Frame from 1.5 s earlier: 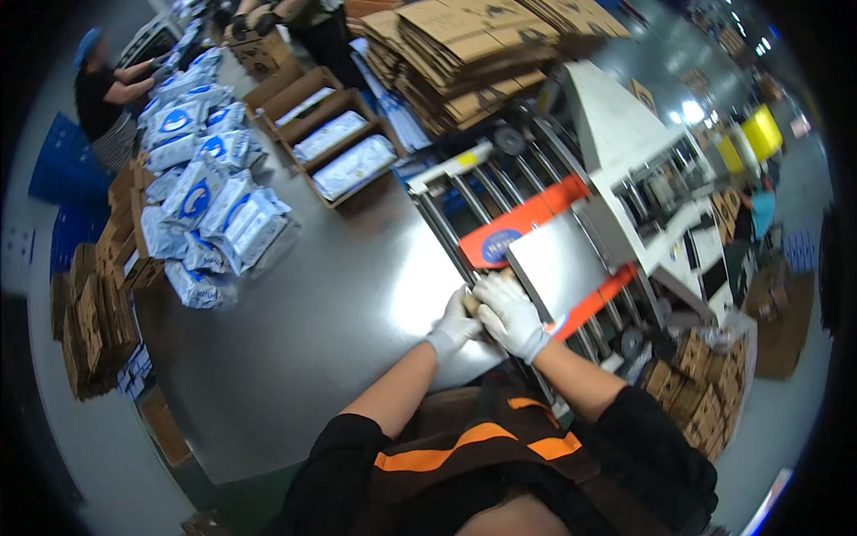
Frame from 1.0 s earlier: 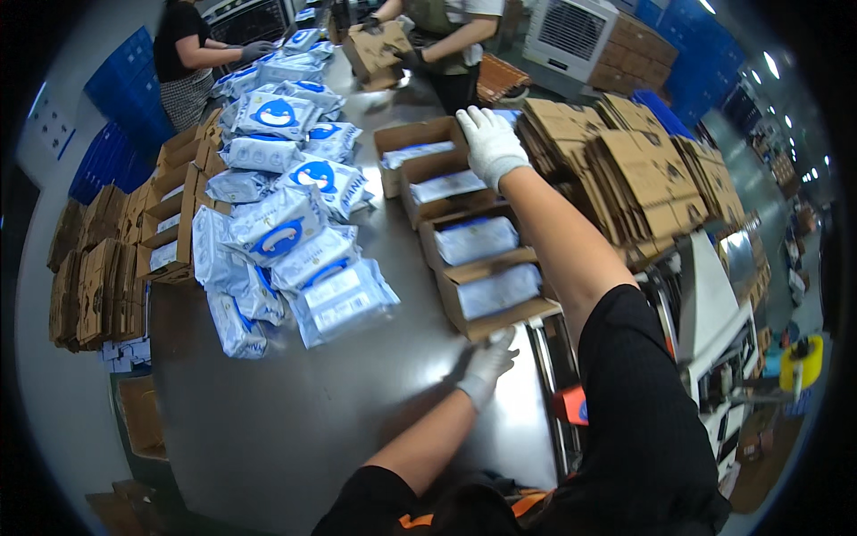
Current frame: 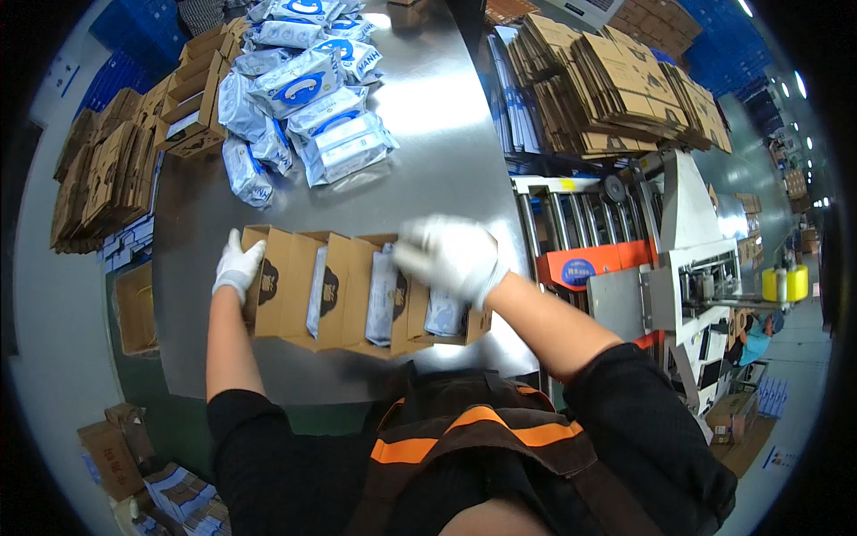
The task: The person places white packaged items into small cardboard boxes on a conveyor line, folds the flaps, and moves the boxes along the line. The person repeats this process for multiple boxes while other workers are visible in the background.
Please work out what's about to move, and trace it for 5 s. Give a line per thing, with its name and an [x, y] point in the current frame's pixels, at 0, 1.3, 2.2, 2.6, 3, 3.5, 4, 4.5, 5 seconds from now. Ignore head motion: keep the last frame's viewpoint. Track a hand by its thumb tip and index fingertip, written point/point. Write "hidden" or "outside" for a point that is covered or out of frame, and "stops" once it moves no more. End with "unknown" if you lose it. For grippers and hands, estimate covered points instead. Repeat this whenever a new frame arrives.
small brown box with wipes pack: [341, 292] [361, 301] [361, 301] [361, 301] [361, 301] [361, 301] [364, 310] [451, 312] [418, 314]
small brown box with wipes pack: [392, 297] [401, 287] [489, 322] [518, 317] [509, 311] [531, 322] [575, 324] hidden hidden
small brown box with wipes pack: [453, 308] [524, 366] hidden hidden hidden hidden hidden hidden hidden
left hand: [255, 244]/[236, 232] [459, 347]/[431, 340] [497, 349]/[494, 347] [512, 345]/[492, 305] [500, 324]/[482, 316] [502, 331]/[480, 304] [370, 298]/[341, 268] [468, 344]/[453, 316] [406, 301]/[361, 282]
right hand: [398, 250]/[415, 243] [491, 369]/[499, 331] [515, 281]/[524, 246] [577, 280]/[584, 288] [512, 348]/[512, 323] [538, 335]/[541, 315] [527, 319]/[533, 292] [506, 287]/[513, 284] [418, 298]/[426, 257]

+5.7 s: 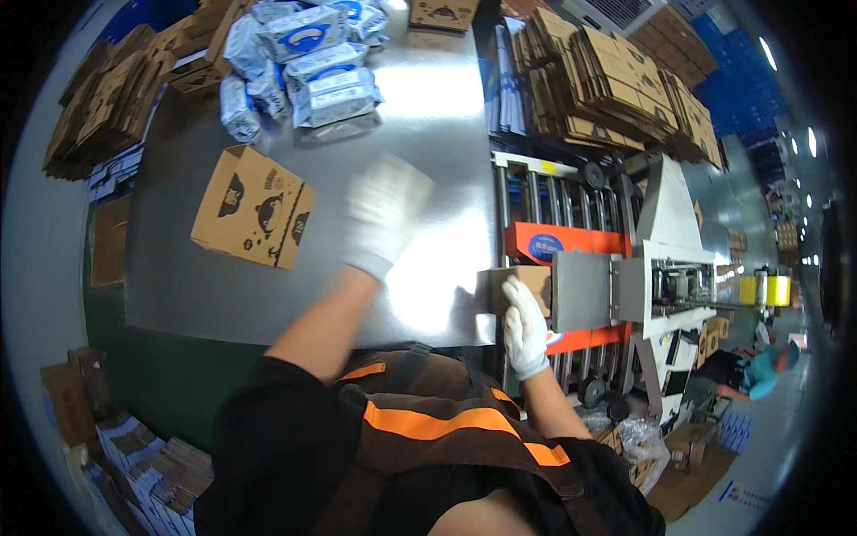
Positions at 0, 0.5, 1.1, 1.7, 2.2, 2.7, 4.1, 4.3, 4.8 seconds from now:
small brown box with wipes pack: [253, 208] [329, 235] [296, 226] [507, 292] [533, 290] hidden hidden hidden hidden
small brown box with wipes pack: [197, 70] [197, 70] [197, 70] [197, 70] [197, 70] [197, 70] [213, 235] [255, 197] [248, 189]
small brown box with wipes pack: [198, 41] [198, 41] [198, 41] [198, 41] [198, 41] [198, 41] [251, 251] [289, 230] [290, 231]
small brown box with wipes pack: hidden hidden [208, 19] [208, 19] [208, 19] [208, 19] [302, 259] [350, 263] [409, 261]
left hand: [403, 213]/[399, 175] [351, 269]/[350, 270] [317, 232]/[288, 212] [477, 291]/[462, 261] [417, 288]/[417, 275] [160, 236]/[150, 226] [208, 239]/[217, 224] [247, 196]/[241, 172] [384, 302]/[376, 266]
right hand: [512, 309]/[509, 288] [398, 227]/[413, 194] [317, 214]/[322, 182] [510, 301]/[519, 278] [469, 273]/[469, 256] [195, 64]/[194, 45] [241, 274]/[295, 247] [299, 263]/[321, 253] [426, 275]/[444, 272]

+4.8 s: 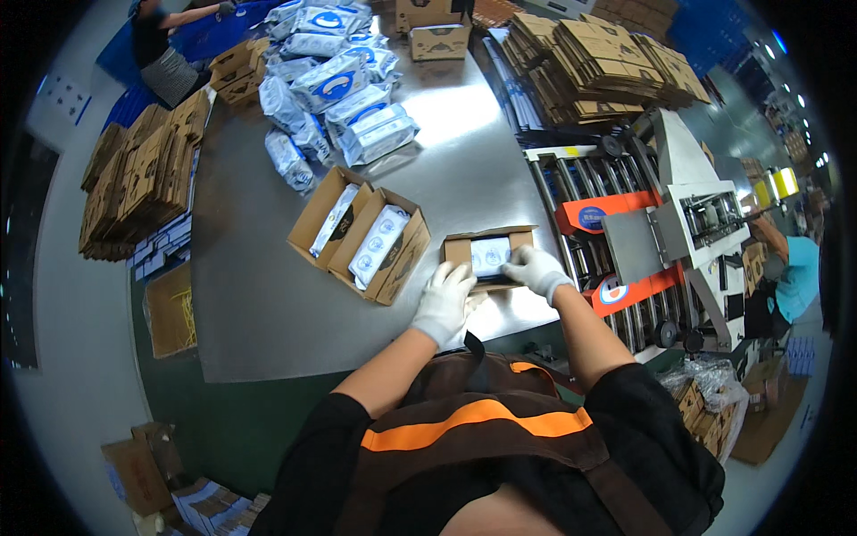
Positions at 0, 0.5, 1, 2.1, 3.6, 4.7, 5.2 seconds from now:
small brown box with wipes pack: [331, 218] [331, 218] [331, 218] [331, 218] [443, 228] [606, 242] hidden
small brown box with wipes pack: [382, 247] [382, 247] [382, 247] [439, 262] hidden hidden hidden
small brown box with wipes pack: [489, 257] [502, 270] [587, 254] hidden hidden hidden hidden
left hand: [480, 294]/[466, 265] [480, 277]/[452, 258] [532, 253]/[512, 218] [407, 282]/[387, 273] [426, 250]/[425, 236] [591, 76]/[572, 78] [613, 76]/[606, 70]
right hand: [507, 266]/[519, 261] [487, 285]/[495, 254] [585, 260]/[584, 246] [435, 262]/[423, 230] [457, 246]/[466, 252] [636, 120]/[639, 121] [626, 74]/[629, 81]

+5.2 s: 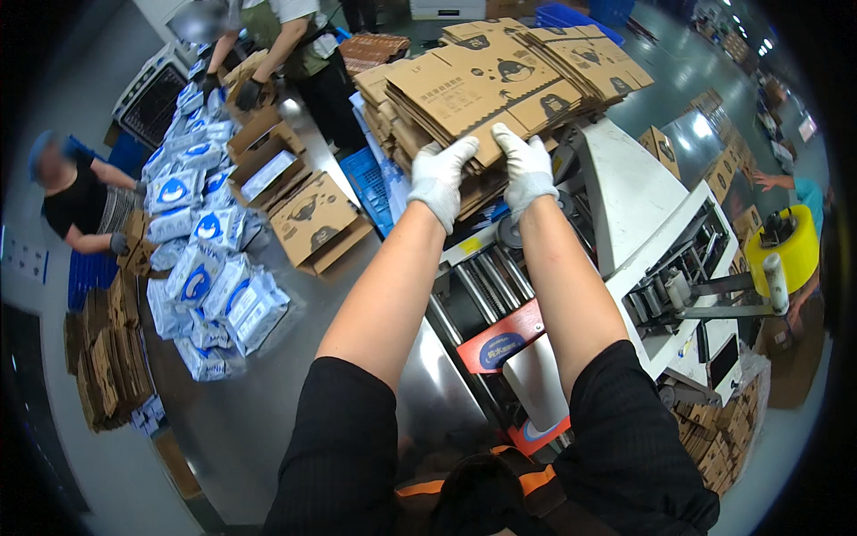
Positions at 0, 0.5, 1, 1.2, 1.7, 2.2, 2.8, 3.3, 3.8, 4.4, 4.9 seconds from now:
printed brown cardboard carton: [482, 94] [235, 412] [233, 501] [220, 498] [298, 471] [268, 472] [273, 477] [267, 462] [293, 450] [299, 440] [381, 405]
white and blue wipes pack: [257, 312] [257, 312] [257, 312] [257, 312] [257, 312] [257, 312] [257, 312] [257, 312] [326, 385] [320, 469] [387, 396]
left hand: [473, 141]/[463, 131] [254, 448]/[266, 422] [263, 519]/[259, 533] [251, 516]/[251, 522] [292, 476]/[293, 468] [251, 459]/[248, 448] [241, 458]/[233, 446] [244, 443]/[242, 430] [268, 444]/[262, 420] [297, 443]/[289, 412] [247, 458]/[219, 454]
right hand: [493, 124]/[509, 123] [298, 447]/[283, 390] [263, 499]/[256, 478] [244, 497]/[232, 473] [320, 433]/[300, 404] [293, 459]/[277, 404] [289, 441]/[295, 439] [240, 415]/[222, 393] [343, 403]/[326, 352] [329, 470]/[305, 443] [417, 423]/[401, 406]

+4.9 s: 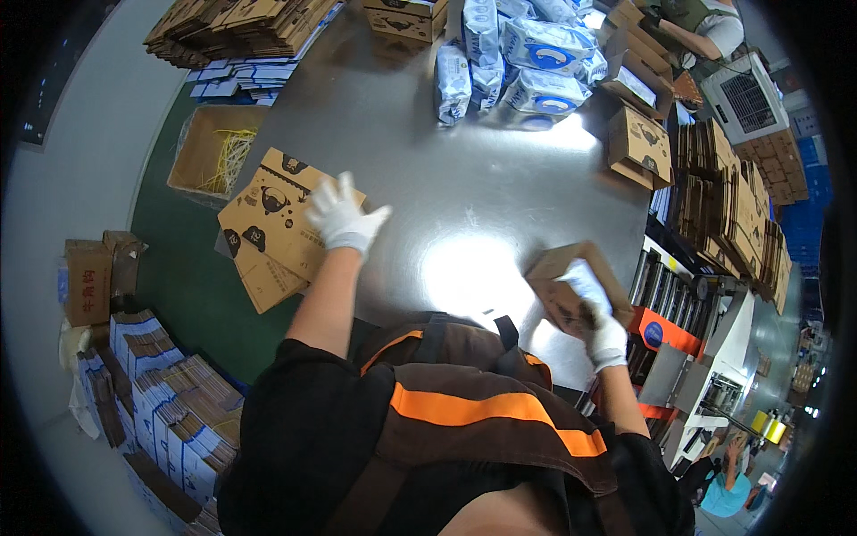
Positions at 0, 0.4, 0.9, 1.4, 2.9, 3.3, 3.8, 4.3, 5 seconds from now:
printed brown cardboard carton: [578, 288] [644, 291] [649, 281] stops
printed brown cardboard carton: [292, 214] [306, 199] [485, 252] [504, 248] [442, 218] [449, 246] [480, 265] [508, 293] [602, 273]
printed brown cardboard carton: [260, 272] [260, 272] [260, 272] [260, 272] [260, 272] [260, 272] [260, 272] [260, 272] [267, 232]
white and blue wipes pack: [453, 84] [453, 84] [453, 84] [453, 84] [453, 84] [451, 81] [517, 221] [534, 276] [620, 272]
left hand: [381, 210]/[343, 176] [335, 209]/[331, 178] [431, 234]/[429, 220] [449, 220]/[452, 213] [384, 205]/[382, 192] [410, 200]/[412, 187] [447, 212]/[445, 202] [501, 228]/[500, 218] [277, 244]/[229, 265]
right hand: [583, 323]/[587, 302] [617, 257]/[645, 235] [523, 230]/[550, 191] [555, 254]/[579, 210] [451, 270]/[447, 252] [438, 80]/[469, 48] [528, 239]/[544, 215] [544, 311]/[568, 269] [613, 313]/[631, 283]

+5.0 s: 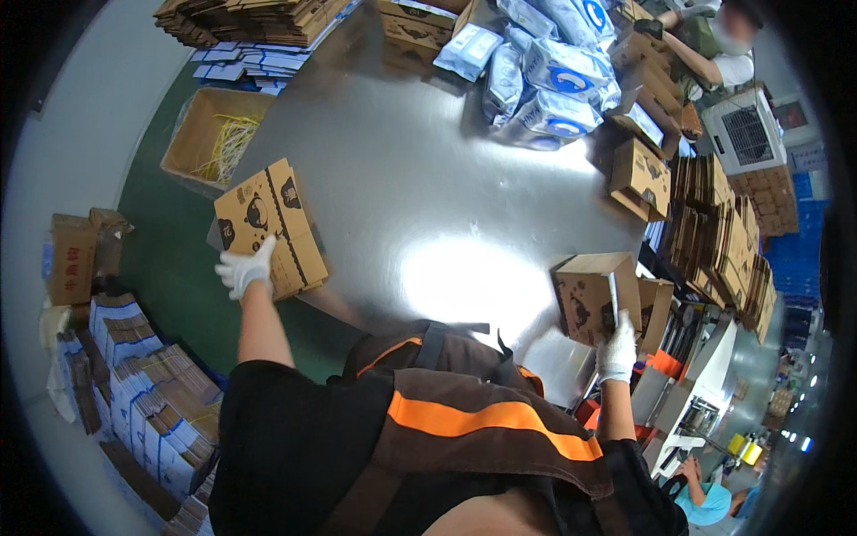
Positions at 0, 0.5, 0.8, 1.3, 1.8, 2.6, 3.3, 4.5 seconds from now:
printed brown cardboard carton: [596, 297] [586, 329] stops
printed brown cardboard carton: [270, 228] [368, 199] [496, 269] [497, 262] [465, 256] [433, 242] [468, 244] [425, 148]
printed brown cardboard carton: hidden [286, 231] [286, 231] [286, 231] [286, 231] [286, 231] [286, 231] [305, 218]
white and blue wipes pack: [613, 297] [607, 309] [602, 316] [593, 331] stops
white and blue wipes pack: [502, 83] [502, 83] [502, 83] [502, 83] [502, 83] [501, 76] [476, 244] [426, 151]
left hand: [275, 240]/[223, 256] [352, 236]/[304, 223] [450, 237]/[451, 229] [452, 243]/[455, 225] [469, 220]/[440, 180] [396, 208]/[399, 191] [432, 206]/[438, 192] [295, 254]/[271, 267]
right hand: [603, 336]/[623, 309] [421, 233]/[425, 223] [553, 272]/[560, 250] [538, 266]/[574, 229] [506, 276]/[494, 266] [485, 77]/[532, 62] [510, 272]/[493, 227] [350, 260]/[353, 219]

